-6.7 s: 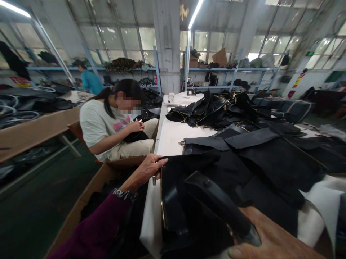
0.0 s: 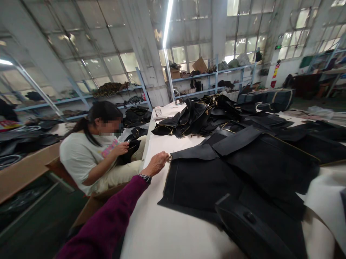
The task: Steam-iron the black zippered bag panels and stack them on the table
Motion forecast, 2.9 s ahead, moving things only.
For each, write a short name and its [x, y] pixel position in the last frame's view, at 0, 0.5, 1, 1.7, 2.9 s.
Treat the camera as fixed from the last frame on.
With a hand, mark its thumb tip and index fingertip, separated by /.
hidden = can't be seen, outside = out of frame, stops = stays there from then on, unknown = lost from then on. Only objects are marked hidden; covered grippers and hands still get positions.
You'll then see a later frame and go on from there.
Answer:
black handheld steam iron: hidden hidden hidden [170, 219] outside
black zippered bag panel with flap: [200, 180] [199, 184] [197, 198] [188, 201] [186, 220]
left hand: [172, 161]/[171, 159] [172, 161]/[172, 161] [151, 198]/[153, 204] [142, 213]/[148, 201] outside

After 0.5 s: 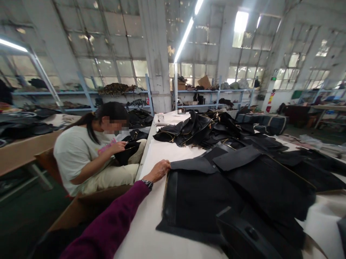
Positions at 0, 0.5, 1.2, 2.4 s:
black handheld steam iron: hidden hidden [179, 230] outside
black zippered bag panel with flap: [197, 198] [199, 212] [191, 214] [188, 235]
left hand: [174, 170]/[173, 169] [153, 206]/[153, 213] [143, 222]/[150, 208] outside

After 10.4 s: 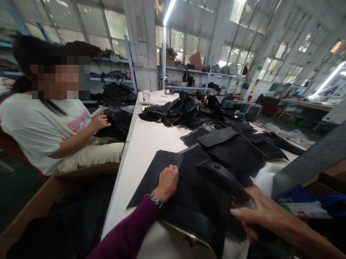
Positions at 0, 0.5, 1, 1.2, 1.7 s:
black handheld steam iron: [227, 181] [192, 170] [189, 160] [192, 158] [230, 157]
black zippered bag panel with flap: [184, 194] [178, 199] [179, 197] [180, 198] [180, 194]
left hand: [179, 174]/[177, 172] [176, 187]/[180, 187] stops
right hand: [232, 210]/[244, 226] [192, 185]/[200, 185] [187, 172]/[196, 170] [188, 167]/[196, 166] [231, 172]/[243, 184]

